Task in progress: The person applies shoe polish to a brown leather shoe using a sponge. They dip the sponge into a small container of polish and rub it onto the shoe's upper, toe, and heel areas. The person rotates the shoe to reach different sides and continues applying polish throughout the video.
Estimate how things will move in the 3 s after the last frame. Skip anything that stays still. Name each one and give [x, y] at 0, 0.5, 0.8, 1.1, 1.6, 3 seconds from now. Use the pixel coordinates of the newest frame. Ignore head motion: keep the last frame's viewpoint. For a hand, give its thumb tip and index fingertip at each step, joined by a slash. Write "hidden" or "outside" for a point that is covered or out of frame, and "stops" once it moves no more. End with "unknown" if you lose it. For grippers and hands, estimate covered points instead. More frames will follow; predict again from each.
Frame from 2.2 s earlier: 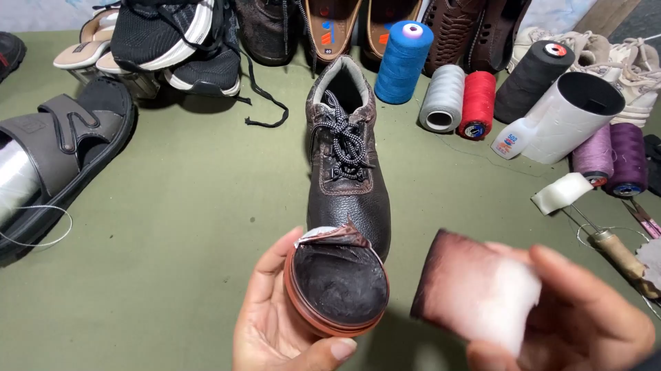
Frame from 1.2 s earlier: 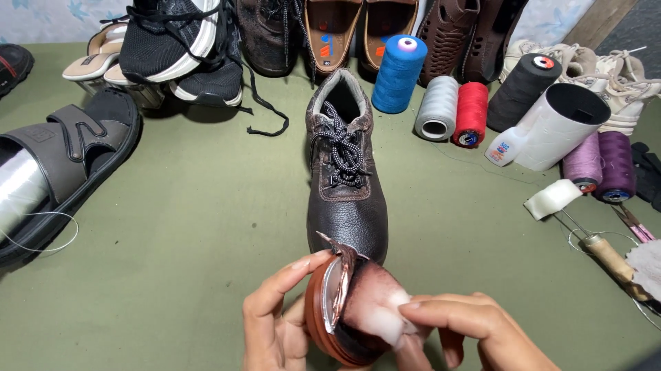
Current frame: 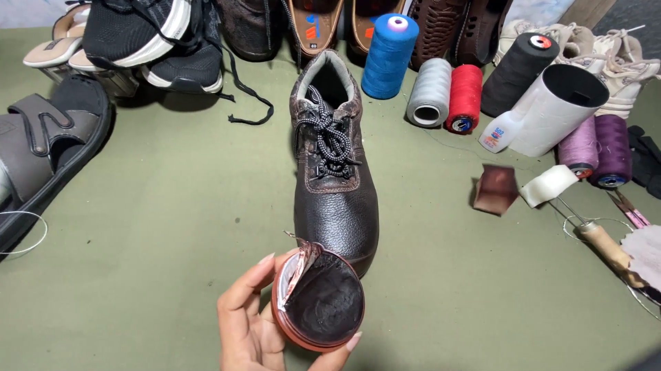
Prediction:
round tin of dark shoe polish: [318, 298] [312, 297] [314, 299] [304, 299] stops
polish-stained white sponge: [496, 190] [496, 190] [496, 190] [496, 190] [496, 190] [433, 276]
left hand: [356, 338]/[269, 259] [344, 339]/[264, 260] [343, 340]/[265, 262] [338, 338]/[257, 265] [331, 339]/[257, 267] [340, 348]/[267, 281]

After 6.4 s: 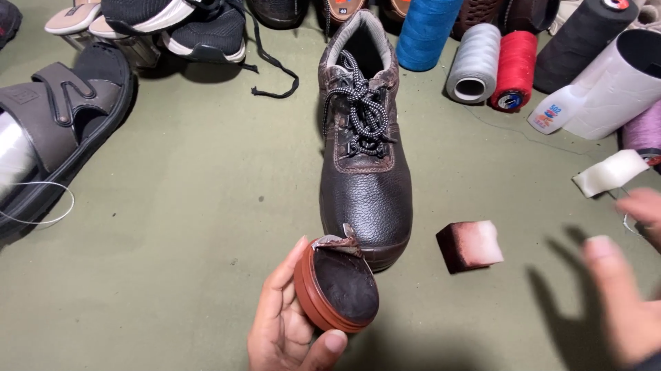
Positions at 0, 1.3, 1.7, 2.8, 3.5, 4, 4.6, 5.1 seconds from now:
round tin of dark shoe polish: [337, 285] [335, 311] [335, 311] [340, 319] [347, 323] [346, 329] [331, 328] [329, 327]
polish-stained white sponge: [469, 246] [452, 306] [460, 282] [468, 281] [450, 320] [472, 313] [391, 341] [368, 334]
left hand: [343, 335]/[302, 245] [312, 351]/[316, 258] [301, 341]/[328, 260] [304, 351]/[325, 264] [312, 356]/[333, 264] [298, 352]/[347, 270] [288, 345]/[347, 275] [300, 346]/[341, 271]
right hand: [590, 249]/[615, 209] [440, 351]/[468, 255] [466, 321]/[478, 255] [490, 313]/[491, 246] [465, 362]/[470, 289] [474, 355]/[523, 275] outside/[434, 323] outside/[388, 320]

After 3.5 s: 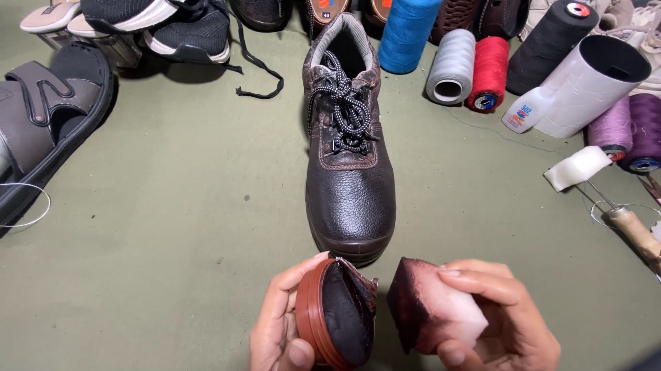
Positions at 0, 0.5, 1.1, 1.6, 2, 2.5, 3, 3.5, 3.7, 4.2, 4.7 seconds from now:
round tin of dark shoe polish: [336, 312] [334, 317] [319, 317] [318, 316] [306, 305] [305, 290] [305, 290] [309, 290] [319, 289] [298, 284] [281, 328]
polish-stained white sponge: [434, 306] [454, 300] [379, 329] [355, 322] [349, 307] [336, 286] [338, 285] [349, 289] [348, 289] [333, 268] [338, 325]
left hand: [302, 343]/[321, 258] [288, 338]/[334, 264] [278, 333]/[335, 268] [290, 334]/[329, 264] [282, 328]/[320, 254] [291, 320]/[307, 242] [293, 331]/[299, 243] [298, 335]/[298, 244] [306, 331]/[308, 242] [293, 326]/[276, 242] [305, 343]/[244, 271]
right hand: [448, 344]/[452, 276] [458, 340]/[501, 262] [452, 358]/[419, 311] outside/[375, 308] outside/[366, 296] [377, 284]/[349, 276] [393, 295]/[352, 267] [418, 315]/[370, 260] [428, 318]/[383, 255] [440, 341]/[452, 247] [338, 359]/[354, 280]

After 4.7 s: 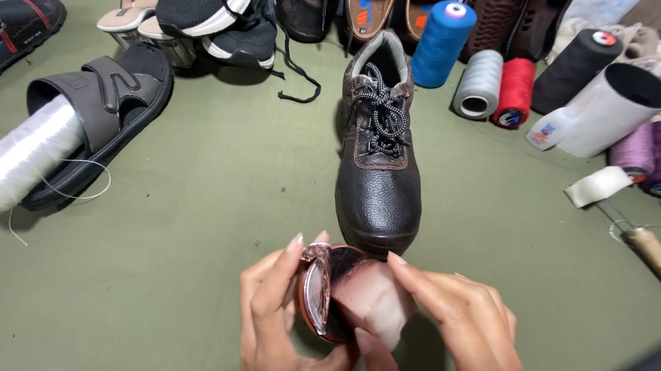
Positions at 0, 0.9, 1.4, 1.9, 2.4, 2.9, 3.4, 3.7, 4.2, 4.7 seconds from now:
round tin of dark shoe polish: [330, 292] [146, 178] stops
polish-stained white sponge: [373, 301] [476, 186] [436, 197] [412, 198] [422, 193] [389, 207] [392, 191] [377, 207] [374, 210] [380, 212]
left hand: [351, 306]/[298, 243] [326, 220]/[277, 159] [345, 163]/[343, 135] [334, 155]/[344, 136] [346, 166]/[339, 136] [325, 156]/[336, 138] [336, 157]/[343, 139] [334, 156]/[342, 138] [337, 162]/[341, 139] [329, 163]/[339, 142]
right hand: [369, 333]/[390, 262] [505, 188]/[503, 168] [454, 203]/[455, 172] [405, 220]/[415, 174] [400, 208]/[431, 184] [383, 211]/[386, 195] [375, 194]/[383, 185] [366, 220]/[372, 192] [365, 222]/[367, 192] [363, 219]/[370, 200]

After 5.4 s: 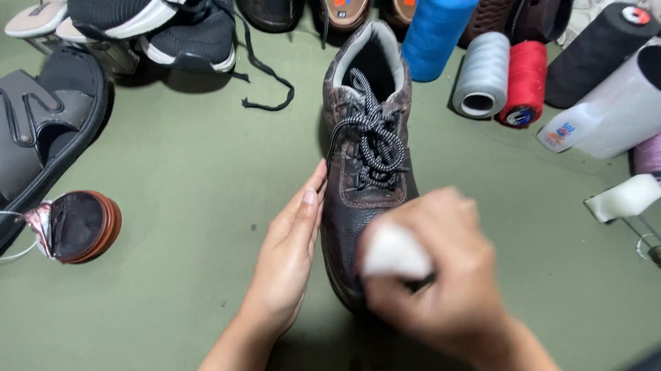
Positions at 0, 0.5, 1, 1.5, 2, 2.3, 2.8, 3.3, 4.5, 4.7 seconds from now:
polish-stained white sponge: [393, 251] [401, 264] [402, 222] [377, 238] [361, 235] [397, 232] [440, 217] [406, 239] [403, 250] [396, 219]
left hand: [312, 194]/[325, 165] [312, 194]/[325, 163] [308, 193]/[324, 163] [306, 191]/[324, 164] [288, 182]/[327, 161] [272, 184]/[323, 160] [271, 185]/[307, 160] [276, 186]/[311, 160] [296, 188]/[326, 164] [304, 190]/[328, 166]
right hand: [368, 258]/[367, 251] [370, 282]/[406, 243] [386, 233]/[397, 216] [370, 256]/[372, 228] [353, 240]/[360, 226] [381, 240]/[398, 221] [418, 217]/[440, 210] [384, 242]/[399, 229] [387, 255]/[384, 244] [382, 227]/[379, 218]

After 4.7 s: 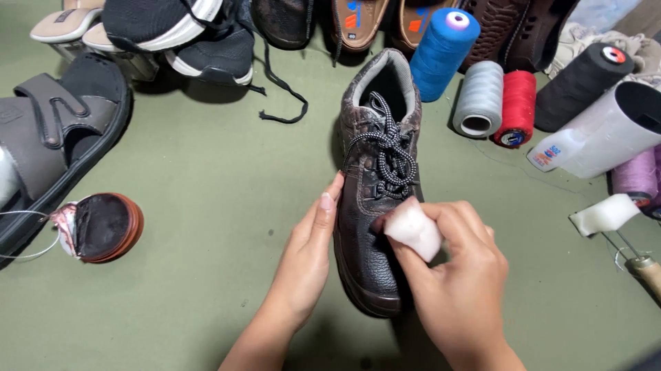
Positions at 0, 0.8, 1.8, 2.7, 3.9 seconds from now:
polish-stained white sponge: [409, 228] [396, 233] [388, 222] [422, 220] [480, 230]
dark brown leather lace-up shoe: [379, 185] [383, 185] [378, 185] [385, 182] [403, 184]
left hand: [326, 198]/[343, 177] [329, 200]/[344, 177] [332, 201]/[345, 177] [327, 196]/[341, 169] [331, 204]/[357, 178]
right hand: [396, 234]/[393, 226] [384, 227]/[401, 235] [371, 226]/[391, 221] [390, 217]/[405, 215] [446, 221]/[473, 199]

